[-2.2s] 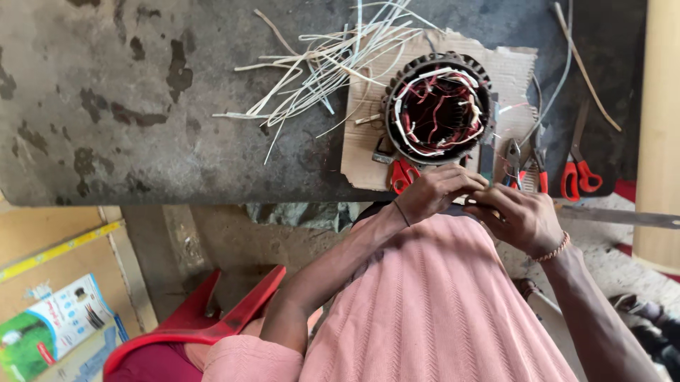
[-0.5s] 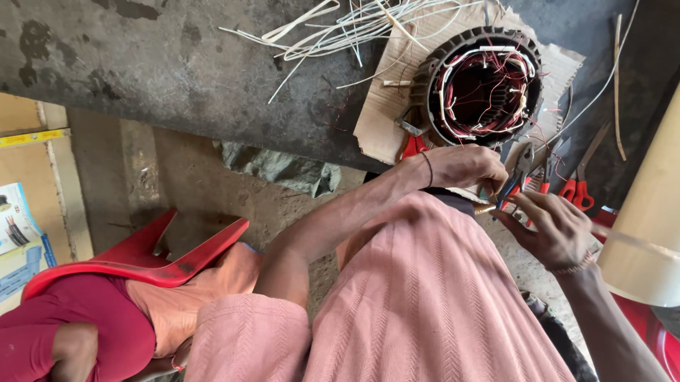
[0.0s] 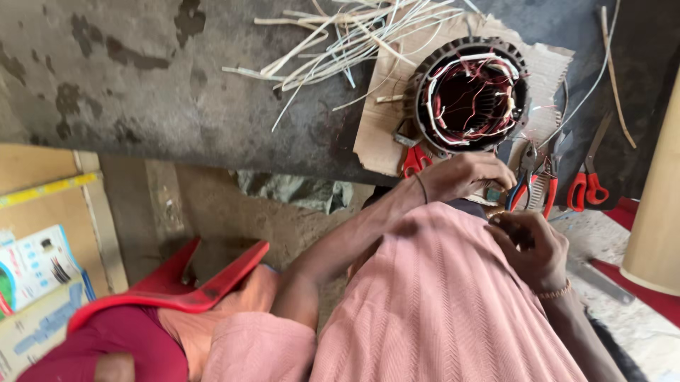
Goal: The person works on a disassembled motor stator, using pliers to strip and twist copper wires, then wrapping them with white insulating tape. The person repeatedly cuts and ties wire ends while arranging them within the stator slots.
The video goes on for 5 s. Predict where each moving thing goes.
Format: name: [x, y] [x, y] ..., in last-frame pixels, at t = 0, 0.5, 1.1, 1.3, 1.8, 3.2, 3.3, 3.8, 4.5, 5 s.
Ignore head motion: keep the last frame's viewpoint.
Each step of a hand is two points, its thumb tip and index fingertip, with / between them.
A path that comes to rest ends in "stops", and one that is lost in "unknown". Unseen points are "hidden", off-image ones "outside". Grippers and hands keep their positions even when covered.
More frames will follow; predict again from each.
flat steel hacksaw blade: [586, 275] hidden hidden hidden [551, 294] [599, 256] [582, 272] hidden hidden hidden
left hand: [494, 189]/[511, 187] [487, 190]/[498, 185] [492, 189]/[499, 183] [489, 185]/[502, 180] [488, 187]/[498, 180] [497, 184]/[509, 183] [495, 185]/[502, 189] [492, 191]/[502, 188] [494, 192]/[505, 187] [488, 188]/[500, 181]
right hand: [489, 227]/[505, 219] [484, 226]/[507, 224] [490, 223]/[515, 221] [481, 215]/[502, 208] [477, 226]/[501, 221] [505, 235]/[526, 224] [502, 216]/[540, 203] [494, 228]/[523, 221] [496, 216]/[529, 211] [495, 219]/[522, 215]

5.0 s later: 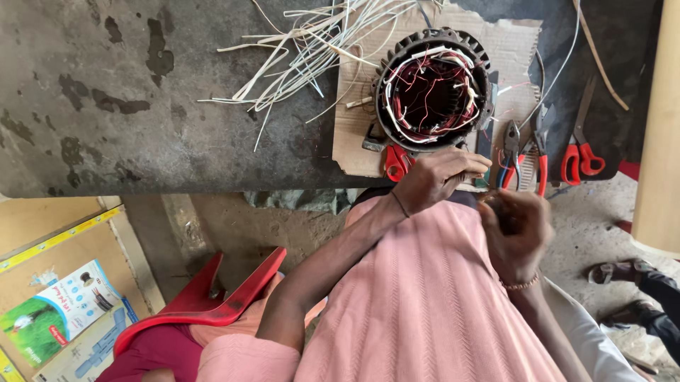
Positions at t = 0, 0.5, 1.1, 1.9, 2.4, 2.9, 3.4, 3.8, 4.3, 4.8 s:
flat steel hacksaw blade: hidden hidden hidden [452, 179] [597, 206] [572, 239] [549, 271] [529, 234] [504, 187] [511, 190]
left hand: [473, 176]/[482, 169] [470, 173]/[484, 165] [478, 181]/[491, 168] [423, 166]/[432, 157] [420, 162]/[431, 159] [418, 171]/[421, 167] [400, 187]/[411, 178] [417, 170]/[429, 155] [416, 171]/[426, 161] [418, 172]/[429, 163]
right hand: [483, 207]/[509, 200] [490, 231]/[519, 216] [500, 232]/[525, 216] [448, 189]/[458, 168] [544, 125]/[549, 120] [477, 183]/[494, 172] [462, 213]/[470, 199] [433, 181]/[450, 157] [423, 173]/[430, 161] [431, 185]/[440, 167]

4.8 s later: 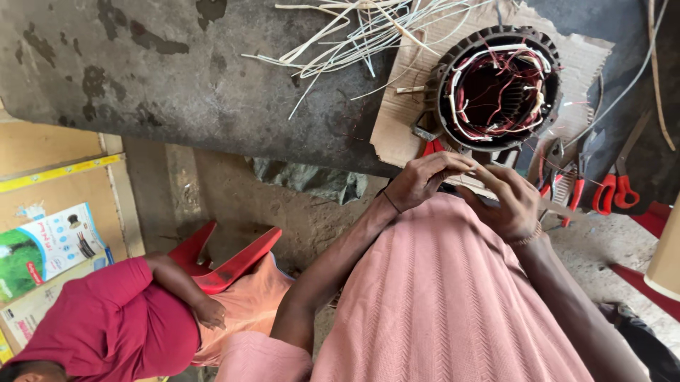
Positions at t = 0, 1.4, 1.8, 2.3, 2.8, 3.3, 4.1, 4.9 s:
flat steel hacksaw blade: [548, 206] [533, 223] [551, 265] [463, 174] [572, 245] [593, 191] [599, 201] [594, 228]
left hand: [452, 173]/[466, 165] [450, 172]/[462, 162] [460, 172]/[469, 165] [462, 173]/[464, 161] [459, 183]/[464, 176] [454, 164]/[459, 167] [470, 174]/[477, 175] [468, 175]/[475, 178]
right hand: [462, 188]/[480, 171] [448, 186]/[462, 174] [472, 214]/[489, 203] [457, 182]/[476, 168] [480, 214]/[503, 195] [474, 179]/[494, 163] [488, 229]/[489, 218] [483, 206]/[501, 183]

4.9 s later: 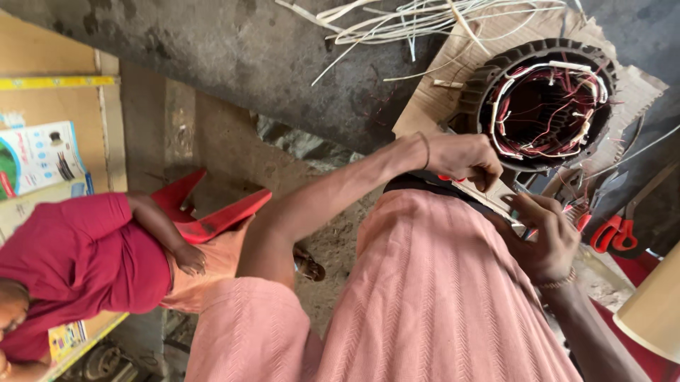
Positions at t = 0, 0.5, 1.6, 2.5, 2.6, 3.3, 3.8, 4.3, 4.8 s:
flat steel hacksaw blade: [593, 265] [587, 275] [529, 266] [505, 233] [493, 235] [529, 252] [548, 258] [524, 282] [541, 258]
left hand: [480, 184]/[487, 189] [476, 191]/[488, 190] [472, 181]/[482, 178] [473, 182]/[483, 175] stops
right hand: [489, 218]/[514, 201] [484, 232]/[502, 225] [464, 199]/[483, 193] [487, 216]/[506, 204] [476, 215]/[487, 202] [470, 191]/[486, 175] [467, 220]/[484, 208] [472, 217]/[491, 206] [490, 223]/[512, 223]

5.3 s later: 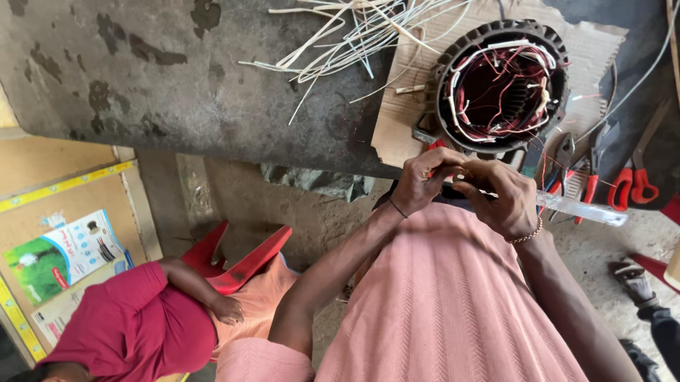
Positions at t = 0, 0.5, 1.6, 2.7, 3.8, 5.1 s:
flat steel hacksaw blade: [561, 205] [497, 186] [477, 181] hidden [480, 180] hidden
left hand: [460, 167]/[464, 161] [470, 166]/[472, 161] [478, 172]/[479, 162] [477, 167]/[478, 161] [476, 176]/[478, 166] [473, 167]/[478, 163]
right hand: [456, 183]/[468, 167] [481, 189]/[501, 179] [479, 181]/[489, 168] [510, 200]/[527, 194] [477, 194]/[496, 175] [489, 208]/[516, 200]

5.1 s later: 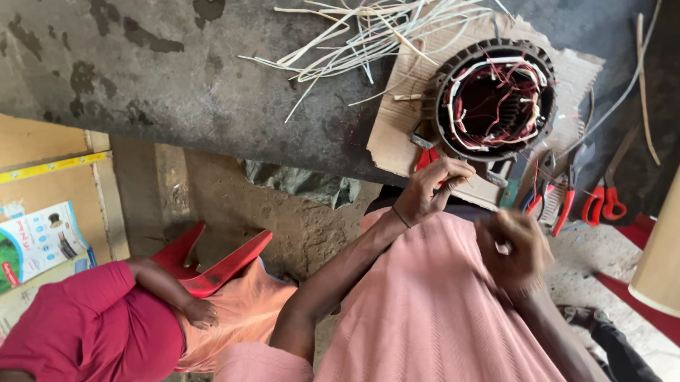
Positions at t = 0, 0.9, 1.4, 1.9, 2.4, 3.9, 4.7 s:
flat steel hacksaw blade: hidden [573, 276] [599, 199] [592, 239] [584, 234] [566, 252] [451, 190]
left hand: [462, 177]/[468, 173] [470, 178]/[476, 173] [458, 172]/[478, 174] [475, 176]/[485, 175] [481, 177]/[489, 173] [469, 182]/[477, 180] [449, 186]/[456, 181]
right hand: [476, 216]/[503, 209] [475, 223]/[497, 212] [480, 186]/[492, 176] [479, 231]/[493, 215] [487, 206]/[503, 197] [474, 221]/[496, 202] [451, 194]/[472, 186]

